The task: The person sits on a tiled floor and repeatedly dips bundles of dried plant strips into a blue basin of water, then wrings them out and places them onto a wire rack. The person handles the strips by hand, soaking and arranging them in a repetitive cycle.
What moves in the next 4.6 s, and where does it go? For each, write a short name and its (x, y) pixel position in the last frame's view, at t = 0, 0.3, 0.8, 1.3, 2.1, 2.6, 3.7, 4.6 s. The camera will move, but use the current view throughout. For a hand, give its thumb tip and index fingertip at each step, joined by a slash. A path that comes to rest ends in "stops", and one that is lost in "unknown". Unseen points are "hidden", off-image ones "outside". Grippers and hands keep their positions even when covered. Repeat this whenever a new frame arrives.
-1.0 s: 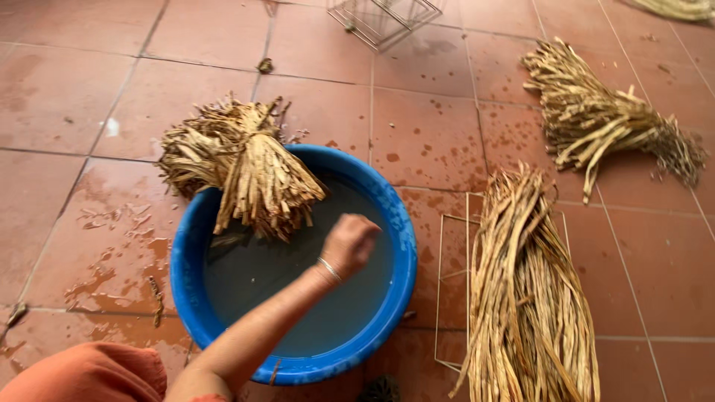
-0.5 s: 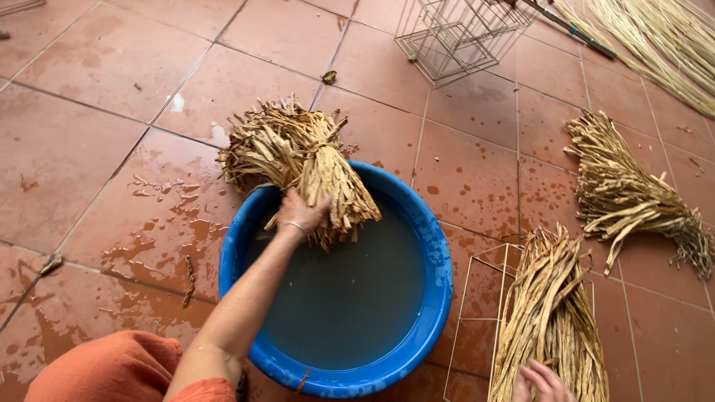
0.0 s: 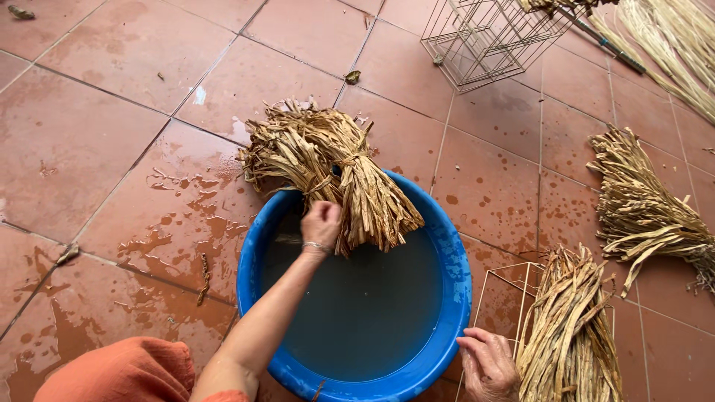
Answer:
bundle of dried plant strips: (290, 165) (295, 169) (272, 227) (256, 280) (248, 271) (257, 270) (280, 273) (265, 291)
long dried plant strip: hidden hidden hidden hidden hidden (315, 287) (216, 264) (391, 305)
left hand: (343, 202)/(334, 201) (328, 189)/(305, 193) (311, 235)/(296, 236) (289, 272)/(295, 278) (287, 295)/(287, 290) (292, 299)/(287, 295) (224, 269)/(228, 273) (375, 318)/(377, 326)
right hand: (462, 347)/(462, 338) (446, 358)/(445, 350) (393, 342)/(393, 332) (310, 310)/(312, 303) (304, 290)/(304, 286) (343, 274)/(342, 272) (311, 334)/(341, 290) (392, 303)/(371, 300)

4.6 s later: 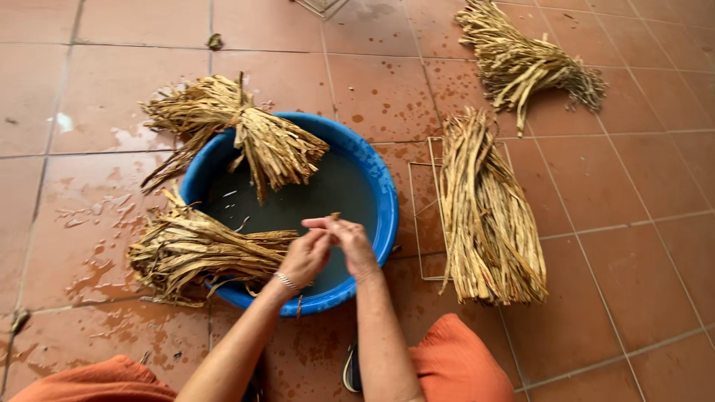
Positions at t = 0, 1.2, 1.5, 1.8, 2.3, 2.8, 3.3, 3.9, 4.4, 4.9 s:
bundle of dried plant strips: (210, 252) (210, 252) (212, 252) (215, 253) (193, 243) (185, 244) (192, 245) stops
long dried plant strip: (333, 220) (455, 229) (439, 184) (381, 217) (371, 247) (355, 250) (335, 251) (372, 230) (395, 226) (427, 213)
left hand: (326, 237)/(331, 243) (332, 285)/(332, 290) (289, 278)/(307, 242) (251, 258)/(271, 233) (236, 273)/(234, 212) (271, 231)/(272, 226) (337, 229)/(338, 233) (359, 244)/(361, 251) (365, 257)/(365, 269) (345, 270)/(342, 282)
right hand: (330, 216)/(314, 224) (574, 172)/(553, 170) (529, 150)/(514, 136) (341, 199)/(337, 200) (313, 265)/(308, 263) (305, 232)/(299, 238) (342, 216)/(333, 217) (387, 202)/(377, 208) (438, 188)/(432, 187) (498, 169)/(494, 169)

